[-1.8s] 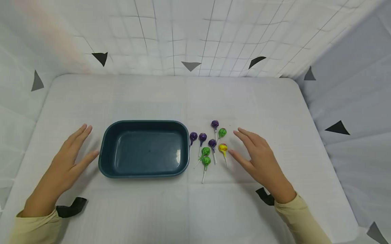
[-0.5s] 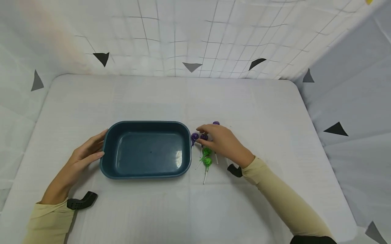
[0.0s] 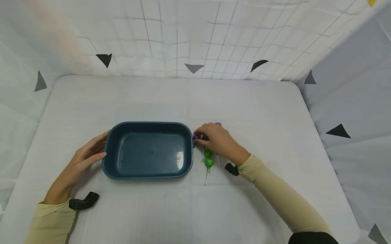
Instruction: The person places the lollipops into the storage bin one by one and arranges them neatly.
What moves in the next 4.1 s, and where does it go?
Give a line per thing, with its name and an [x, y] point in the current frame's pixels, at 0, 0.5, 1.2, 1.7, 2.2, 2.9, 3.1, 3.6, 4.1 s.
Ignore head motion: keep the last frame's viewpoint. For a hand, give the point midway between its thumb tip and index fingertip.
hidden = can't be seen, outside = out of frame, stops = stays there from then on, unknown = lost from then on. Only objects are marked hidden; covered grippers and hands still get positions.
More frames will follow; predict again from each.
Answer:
purple lollipop: [195, 138] [195, 139] [197, 138] [199, 132] [199, 124] [180, 122] [173, 124] [163, 127] [151, 130]
right hand: [198, 139] [197, 140] [199, 138] [201, 132] [201, 124] [182, 123] [176, 125] [165, 128] [153, 131]

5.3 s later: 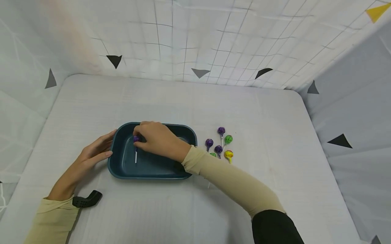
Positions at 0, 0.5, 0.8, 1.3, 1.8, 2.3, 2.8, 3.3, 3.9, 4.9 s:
purple lollipop: [136, 140] [133, 141] [131, 142] [128, 143] stops
right hand: [138, 142] [134, 142] [132, 142] [130, 144] [128, 143] [128, 143] [128, 143] [128, 143] [128, 142] [131, 136]

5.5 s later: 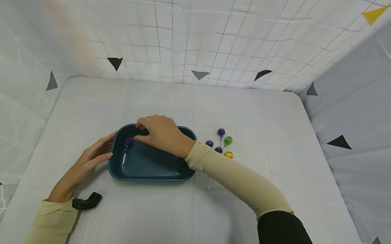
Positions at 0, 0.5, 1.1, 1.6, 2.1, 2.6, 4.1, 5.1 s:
right hand: [140, 134] [150, 130] [162, 128] [175, 126] [189, 125] [200, 131] [211, 145] [211, 141]

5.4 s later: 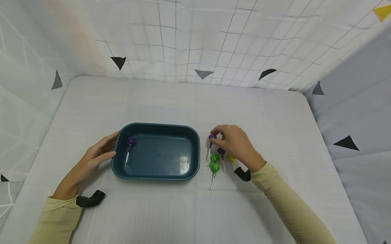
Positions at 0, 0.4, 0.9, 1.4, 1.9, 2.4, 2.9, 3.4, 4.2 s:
purple lollipop: [212, 138] [212, 136] [209, 131] [204, 129] [197, 129] [190, 129] [182, 130] [173, 132] [167, 132]
right hand: [214, 139] [214, 135] [211, 132] [205, 129] [198, 130] [191, 130] [183, 131] [175, 133] [168, 133]

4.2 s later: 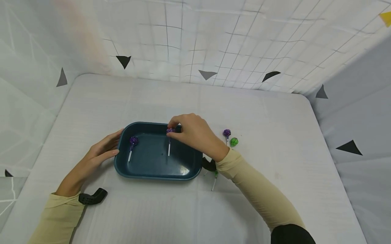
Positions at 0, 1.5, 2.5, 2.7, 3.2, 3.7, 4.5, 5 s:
purple lollipop: [170, 132] [153, 137] [145, 139] [143, 140] stops
right hand: [172, 133] [153, 138] [144, 141] stops

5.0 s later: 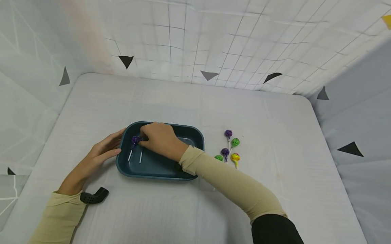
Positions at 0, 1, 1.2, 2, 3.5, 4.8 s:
right hand: [144, 141] [150, 136] [153, 135] [163, 134] [196, 127] [220, 140]

